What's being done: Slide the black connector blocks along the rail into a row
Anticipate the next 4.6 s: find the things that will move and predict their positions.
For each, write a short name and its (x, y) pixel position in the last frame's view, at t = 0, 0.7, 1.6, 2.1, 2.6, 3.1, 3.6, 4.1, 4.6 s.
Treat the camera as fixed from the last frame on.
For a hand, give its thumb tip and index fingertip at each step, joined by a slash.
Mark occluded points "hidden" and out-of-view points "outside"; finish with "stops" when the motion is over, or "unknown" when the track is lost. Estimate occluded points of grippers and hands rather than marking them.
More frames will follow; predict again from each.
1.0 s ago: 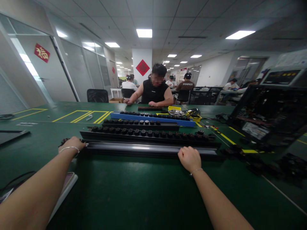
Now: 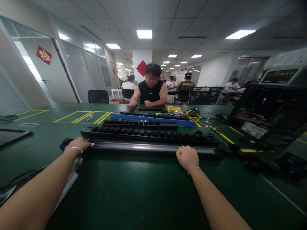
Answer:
black connector block: (89, 141) hidden (96, 141) (98, 141) (100, 141) (102, 141) (104, 141) stops

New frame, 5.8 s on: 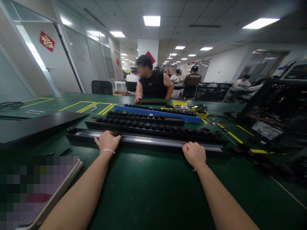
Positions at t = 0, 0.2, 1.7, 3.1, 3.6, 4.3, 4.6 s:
black connector block: (116, 134) (116, 134) (119, 134) (125, 135) (127, 135) (129, 136) (131, 136)
left hand: (119, 136)/(113, 134) (120, 136)/(114, 134) (122, 135)/(117, 135) (129, 136)/(123, 136) (131, 137)/(125, 137) (132, 137)/(126, 137) (133, 138)/(127, 137)

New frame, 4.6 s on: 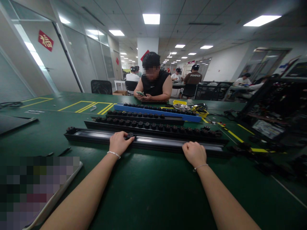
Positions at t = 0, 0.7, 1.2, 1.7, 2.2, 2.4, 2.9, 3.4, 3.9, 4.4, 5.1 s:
black connector block: (130, 135) (134, 137) (137, 137) (139, 137) (143, 138) (144, 138) (145, 138) (146, 138) (148, 138) (151, 138) (152, 139)
left hand: (133, 137)/(127, 137) (135, 139)/(130, 138) (136, 139)/(134, 138) (137, 139)/(136, 138) (139, 143)/(139, 139) (140, 144)/(140, 139) (140, 144)/(142, 139) (141, 144)/(144, 140) (141, 145)/(145, 139) (143, 147)/(147, 140) (145, 149)/(149, 140)
right hand: (186, 145)/(186, 151) (186, 145)/(186, 152) (186, 145)/(186, 152) (186, 145)/(186, 151) (186, 144)/(186, 151) (186, 145)/(186, 151) (186, 145)/(186, 151) (186, 145)/(186, 151) (172, 147)/(170, 145) (162, 153)/(157, 143) (160, 153)/(155, 143)

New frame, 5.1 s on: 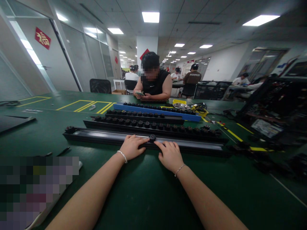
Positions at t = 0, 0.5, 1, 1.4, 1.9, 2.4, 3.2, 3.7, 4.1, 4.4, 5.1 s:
black connector block: (153, 138) (154, 138) (156, 138) (158, 139) (161, 139) (163, 139) (166, 139) (169, 140) (171, 140) (173, 141) (177, 141)
right hand: (161, 153)/(155, 142) (162, 152)/(157, 143) (164, 151)/(159, 143) (165, 151)/(160, 143) (168, 150)/(163, 144) (169, 149)/(165, 145) (172, 148)/(168, 145) (171, 145)/(171, 147) (169, 142)/(174, 147) (171, 142)/(173, 139) (175, 142)/(178, 141)

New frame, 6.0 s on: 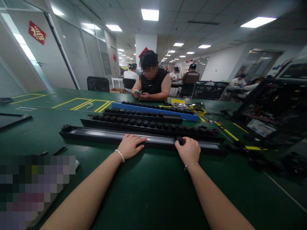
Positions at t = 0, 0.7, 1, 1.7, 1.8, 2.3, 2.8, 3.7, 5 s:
black connector block: (181, 141) (186, 141) (188, 142) (192, 142) (193, 142) (196, 142) (200, 143) (206, 142) (219, 144)
right hand: (178, 141)/(181, 140) (183, 142)/(186, 141) (185, 142)/(188, 141) (189, 142)/(193, 141) (190, 142)/(193, 141) (192, 142)/(196, 141) (196, 142)/(201, 142) (202, 142)/(208, 141) (213, 144)/(221, 143)

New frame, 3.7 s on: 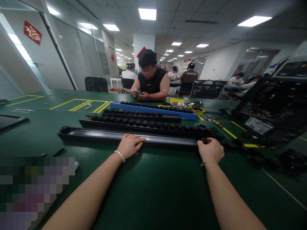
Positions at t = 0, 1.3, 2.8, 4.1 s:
black connector block: (205, 141) (217, 142) (227, 144) (235, 145)
right hand: (201, 141)/(207, 140) (212, 143)/(220, 142) (219, 144)/(230, 143) (229, 146)/(234, 144)

